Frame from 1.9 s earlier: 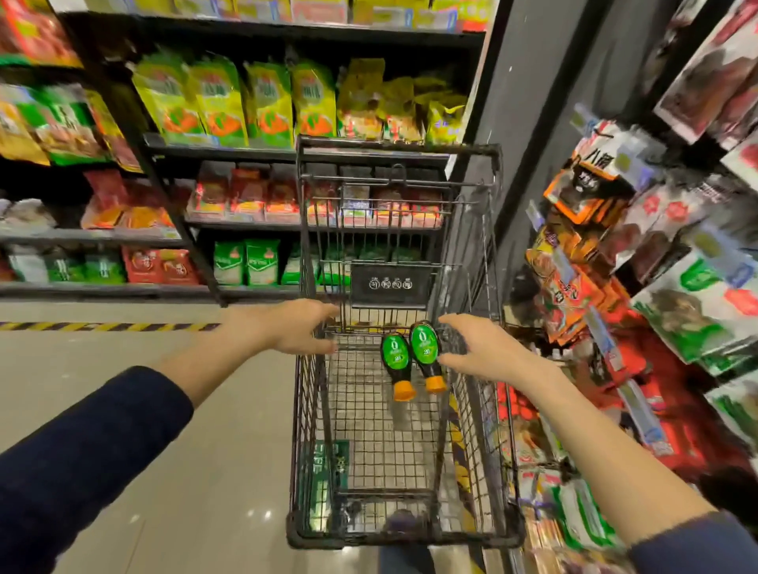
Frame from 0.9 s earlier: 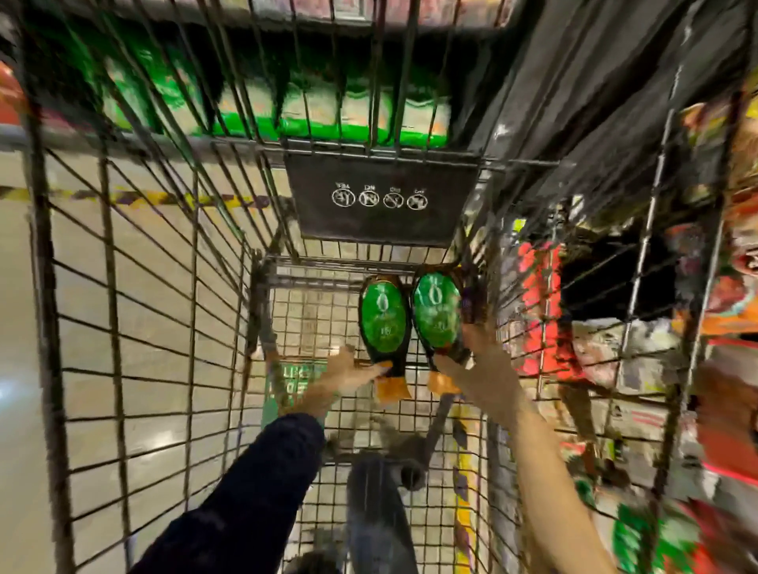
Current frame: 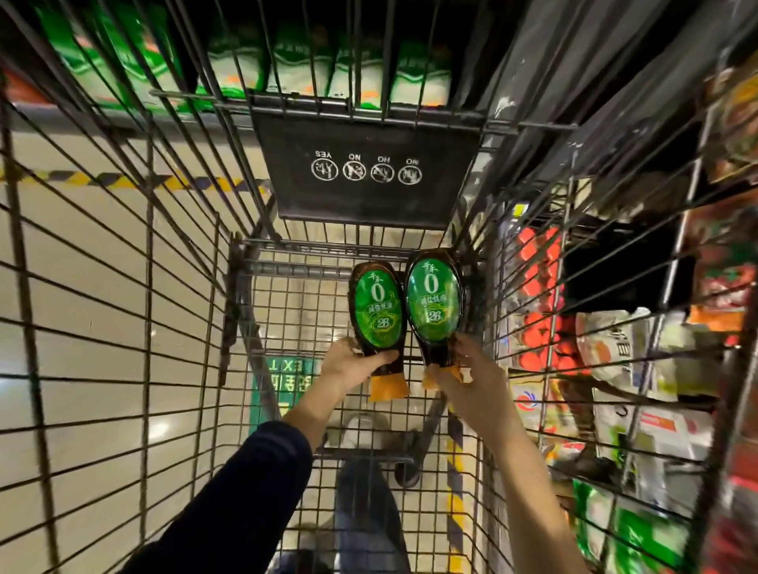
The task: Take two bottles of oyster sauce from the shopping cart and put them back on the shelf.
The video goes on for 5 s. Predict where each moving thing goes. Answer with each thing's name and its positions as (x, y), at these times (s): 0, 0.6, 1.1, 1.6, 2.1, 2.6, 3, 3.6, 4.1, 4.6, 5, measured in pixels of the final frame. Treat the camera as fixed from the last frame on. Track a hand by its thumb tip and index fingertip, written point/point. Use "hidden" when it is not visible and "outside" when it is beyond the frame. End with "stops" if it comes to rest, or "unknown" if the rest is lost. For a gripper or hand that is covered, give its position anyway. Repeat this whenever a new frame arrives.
green-label oyster sauce bottle with orange cap: (379, 323) (357, 315) (311, 298) (288, 298) outside hidden hidden hidden hidden hidden hidden
green-label oyster sauce bottle with orange cap: (435, 312) (436, 314) (440, 314) (421, 314) (462, 273) hidden hidden hidden hidden hidden hidden
left hand: (407, 353)/(373, 346) (375, 345)/(351, 341) (319, 332)/(298, 309) (296, 351)/(267, 313) unknown
right hand: (432, 367)/(436, 339) (418, 345)/(439, 341) (428, 348)/(441, 342) (405, 330)/(420, 338) (387, 437)/(444, 367) unknown

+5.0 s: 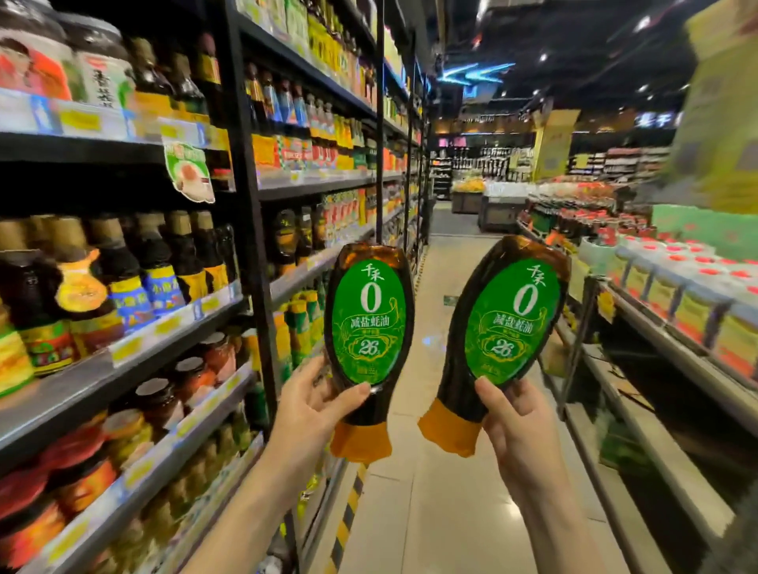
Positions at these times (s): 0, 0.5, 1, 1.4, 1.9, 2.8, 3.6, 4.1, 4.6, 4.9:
green-label oyster sauce bottle with orange cap: (367, 343) (393, 271) (331, 251) (289, 251) (283, 246) (282, 248) (284, 235) (271, 233) (262, 248) (255, 255)
green-label oyster sauce bottle with orange cap: (501, 338) (461, 261) (370, 230) (313, 219) (280, 242) (268, 254) (283, 233) stops
left hand: (366, 392)/(353, 353) (400, 294)/(381, 275) (348, 267)/(321, 263) (313, 264)/(280, 263) (314, 256)/(275, 258) (309, 253)/(272, 259) (292, 259)/(272, 248) (274, 258)/(248, 247) (265, 269)/(235, 265) (260, 273)/(229, 269)
right hand: (482, 397)/(475, 357) (448, 284)/(450, 275) (361, 252)/(362, 242) (307, 238)/(304, 230) (288, 258)/(280, 246) (279, 262)/(271, 255) (296, 217)/(272, 202) (284, 225)/(270, 204) (274, 237)/(262, 214) (261, 238)/(246, 221)

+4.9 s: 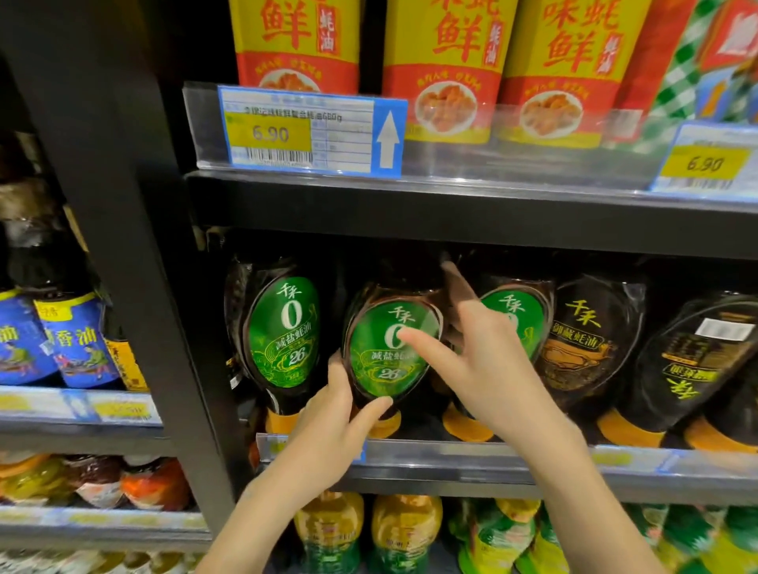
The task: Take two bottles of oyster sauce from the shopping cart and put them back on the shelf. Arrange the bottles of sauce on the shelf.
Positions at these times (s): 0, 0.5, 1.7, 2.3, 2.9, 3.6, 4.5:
green-label oyster sauce bottle with orange cap: (502, 349) (502, 349) (487, 344) (482, 338) (486, 339) (486, 339) hidden
left hand: (390, 394)/(354, 340) (382, 388)/(360, 341) (410, 390)/(327, 334) (410, 382)/(335, 339) (385, 444)/(320, 353) outside outside
right hand: (396, 330)/(429, 264) (390, 361)/(415, 318) (453, 393)/(555, 322) (451, 389)/(549, 324) (429, 451)/(515, 374) outside outside

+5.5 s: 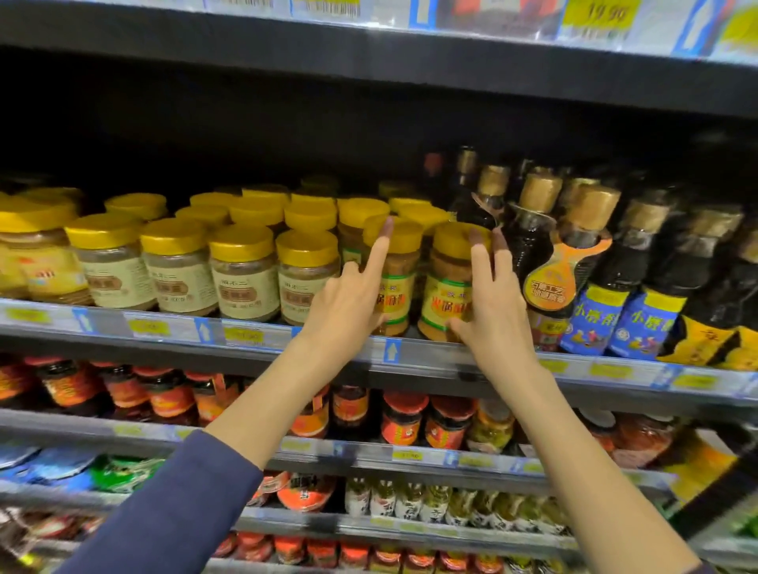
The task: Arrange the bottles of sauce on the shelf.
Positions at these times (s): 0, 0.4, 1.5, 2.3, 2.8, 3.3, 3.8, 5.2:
left hand: (386, 309)/(383, 213) (383, 309)/(379, 214) (277, 323)/(268, 238) (225, 318)/(228, 245) (223, 307)/(228, 243) (125, 301)/(118, 217) (99, 301)/(103, 221) outside
right hand: (454, 320)/(469, 242) (448, 320)/(464, 240) (368, 325)/(374, 248) (313, 314)/(313, 247) (308, 310)/(314, 244) (218, 291)/(228, 229) (185, 307)/(178, 235) (48, 292)/(36, 207)

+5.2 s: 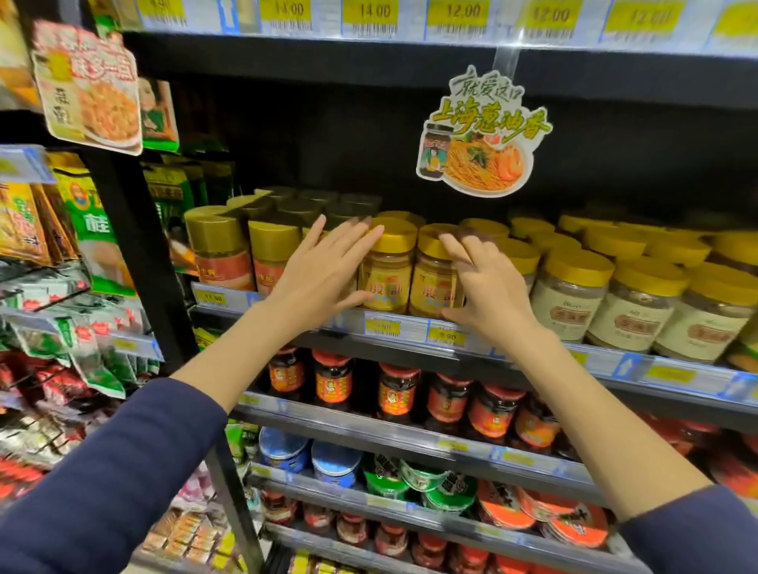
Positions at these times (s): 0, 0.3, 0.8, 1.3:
left hand: (374, 296)/(373, 225) (367, 302)/(374, 230) (317, 286)/(314, 204) (260, 282)/(263, 214)
right hand: (442, 313)/(445, 234) (438, 320)/(445, 244) (372, 289)/(380, 215) (331, 297)/(332, 229)

